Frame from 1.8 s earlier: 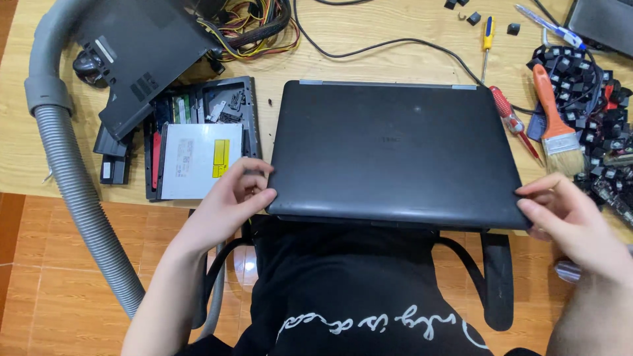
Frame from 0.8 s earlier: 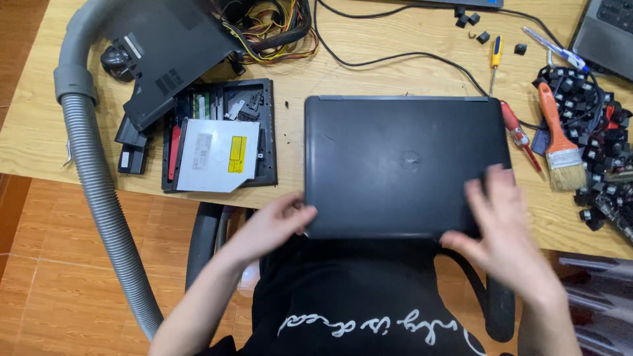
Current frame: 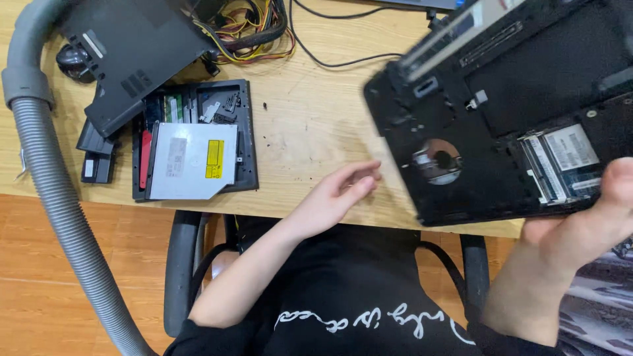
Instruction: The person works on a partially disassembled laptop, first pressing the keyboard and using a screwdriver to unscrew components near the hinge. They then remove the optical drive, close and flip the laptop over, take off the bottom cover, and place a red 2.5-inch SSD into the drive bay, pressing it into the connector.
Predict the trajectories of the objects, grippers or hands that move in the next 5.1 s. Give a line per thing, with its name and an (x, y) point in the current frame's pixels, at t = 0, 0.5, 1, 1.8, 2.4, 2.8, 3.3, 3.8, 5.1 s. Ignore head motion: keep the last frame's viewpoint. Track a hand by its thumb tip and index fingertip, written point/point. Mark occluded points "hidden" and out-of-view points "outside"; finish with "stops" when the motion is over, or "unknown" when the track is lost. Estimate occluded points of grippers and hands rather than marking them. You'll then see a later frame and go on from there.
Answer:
black Dell laptop: (514, 114) (406, 139) (364, 177) (416, 161) (410, 156) (391, 157) (381, 169) (396, 175) (399, 172)
silver optical drive: (193, 161) (193, 161) (193, 161) (193, 161) (209, 156) (187, 158) (226, 150) (253, 177) (261, 178)
left hand: (368, 182)/(378, 164) (296, 147)/(304, 135) (279, 150)/(283, 148) (291, 161)/(274, 133) (218, 205)/(159, 153) (148, 191)/(122, 156) (205, 172)/(191, 133) (218, 190)/(206, 160) (222, 191)/(218, 164)
right hand: (608, 171)/(589, 151) (502, 189)/(474, 161) (480, 202)/(475, 192) (525, 209)/(515, 203) (518, 211)/(507, 203) (500, 203)/(496, 198) (498, 215)/(496, 207) (467, 232)/(479, 203) (490, 223)/(483, 207)

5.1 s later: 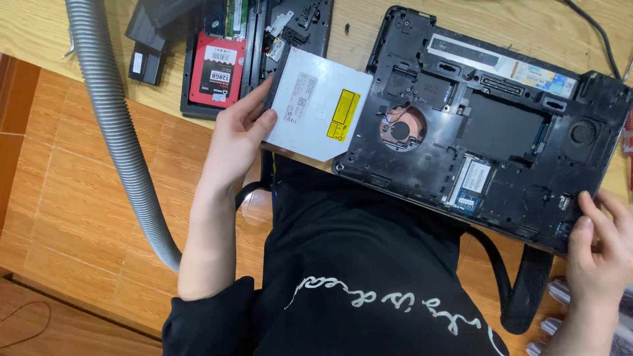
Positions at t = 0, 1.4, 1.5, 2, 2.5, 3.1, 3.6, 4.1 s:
black Dell laptop: (483, 131) (526, 134) (526, 133) (519, 137) (521, 138) (532, 136) (532, 136) (508, 140)
silver optical drive: (316, 105) (364, 122) (368, 120) (356, 122) (362, 162) (394, 178) (326, 110) (350, 114)
left hand: (275, 114)/(273, 79) (329, 141)/(322, 101) (329, 133)/(323, 99) (310, 124)/(308, 96) (307, 174)/(296, 149) (331, 166)/(330, 162) (288, 124)/(268, 80) (309, 118)/(300, 80)
right hand: (586, 219)/(584, 198) outside outside (629, 220)/(627, 202) outside (446, 208)/(439, 173) (580, 195)/(565, 183) (628, 198)/(615, 189)

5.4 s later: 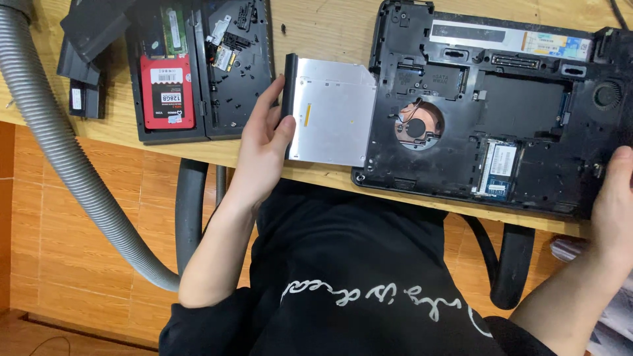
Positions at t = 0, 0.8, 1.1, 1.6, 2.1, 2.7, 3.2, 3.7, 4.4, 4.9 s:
black Dell laptop: (494, 111) (493, 113) (494, 115) (490, 114) (492, 108) (492, 109) (499, 106) (489, 106) (494, 112) (460, 124)
silver optical drive: (332, 111) (362, 119) (372, 120) (366, 110) (367, 105) (352, 104) (378, 99) (370, 105) (367, 115) (377, 69)
left hand: (292, 119)/(281, 77) (349, 131)/(331, 89) (380, 149)/(349, 88) (386, 153)/(368, 94) (352, 117)/(345, 69) (319, 114)/(307, 67) (373, 127)/(352, 67) (358, 44)/(343, 5) (370, 22)/(382, 5) (368, 45)/(371, 1)
right hand: (622, 156)/(603, 151) (625, 159)/(617, 144) (626, 161)/(619, 145) outside (623, 152)/outside (608, 149)/(622, 128) (623, 141)/outside outside outside unknown

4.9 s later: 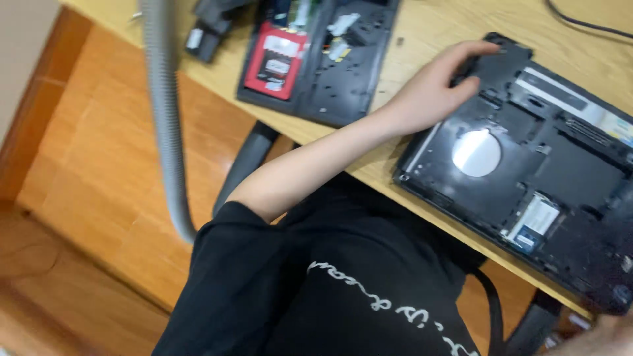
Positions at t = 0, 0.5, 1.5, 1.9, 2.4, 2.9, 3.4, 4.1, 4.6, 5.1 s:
black Dell laptop: (539, 173) (542, 179) (564, 152) (573, 153) (577, 160) (567, 157) (568, 158) (601, 156) stops
red 2.5-inch SSD: (276, 61) (282, 45) (310, 68) (492, 164) (487, 144) (491, 140) (550, 153) (553, 158) (566, 161) (568, 162)
left hand: (474, 79)/(492, 44) (322, 64)/(333, 39) (315, 30)/(321, 35) (513, 147)/(521, 117) (501, 101)/(522, 118) (509, 161)/(534, 110) (559, 163)/(586, 122) (552, 182)/(585, 143) (553, 183)/(587, 157) (553, 185)/(589, 157)

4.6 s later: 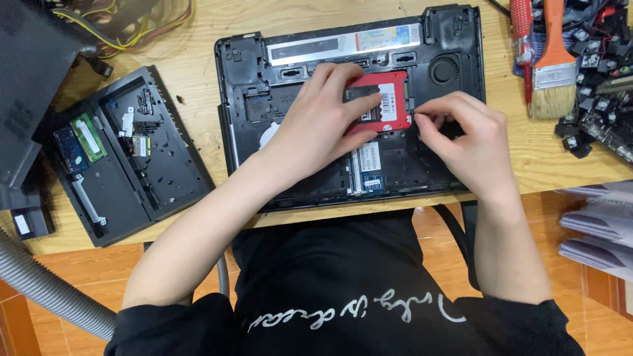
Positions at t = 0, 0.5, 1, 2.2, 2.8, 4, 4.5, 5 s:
black Dell laptop: (351, 111) (351, 111) (364, 113) (356, 112) (363, 121) (324, 137) (324, 137) (330, 125)
red 2.5-inch SSD: (374, 103) (377, 102) (385, 103) (377, 102) (360, 107) stops
thin silver metal bracket: (87, 201) (87, 201) (87, 201) (87, 201) (87, 201) hidden (49, 192) hidden
left hand: (370, 135)/(377, 96) (373, 135)/(379, 94) (360, 142)/(381, 112) (349, 146)/(348, 110) (298, 131)/(289, 94) (83, 192)/(48, 170) (76, 185)/(63, 174) (72, 204)/(37, 196)
right hand: (421, 119)/(424, 110) (439, 110)/(440, 100) (484, 85)/(502, 46) (479, 82)/(490, 46) (488, 87)/(497, 60) unknown

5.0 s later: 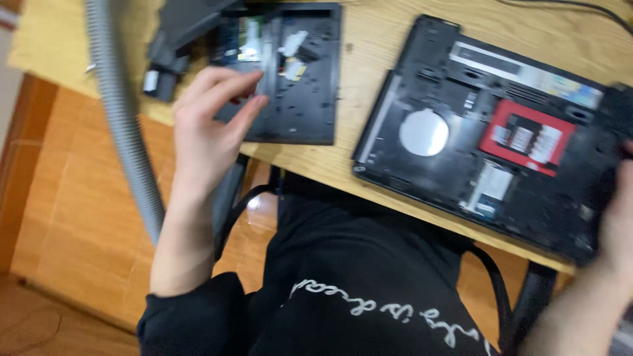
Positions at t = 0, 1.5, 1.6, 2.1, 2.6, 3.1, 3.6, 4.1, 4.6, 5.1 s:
black Dell laptop: (500, 140) (538, 140) (536, 139) (510, 135) (501, 134) (517, 132) (500, 133) (490, 128) (514, 124) (521, 127)
thin silver metal bracket: hidden (442, 169) (442, 172) (491, 191) (491, 192) (483, 196) (477, 200) (475, 192) (495, 144) (500, 122)
left hand: (264, 99)/(257, 76) (436, 202)/(458, 147) (434, 205)/(454, 154) (473, 225)/(508, 179) (467, 214)/(504, 173) (474, 215)/(502, 174) (474, 225)/(492, 183) (470, 223)/(495, 181) (490, 176)/(531, 93) (480, 152)/(508, 106)
right hand: (623, 167)/(620, 152) (626, 168)/(626, 151) (624, 167)/(625, 150) (599, 158)/(606, 144) (595, 157)/(600, 141) (593, 160)/(605, 141) (615, 173)/(609, 158) (614, 170)/(607, 155) (617, 163)/(616, 148) (611, 159)/(609, 150)

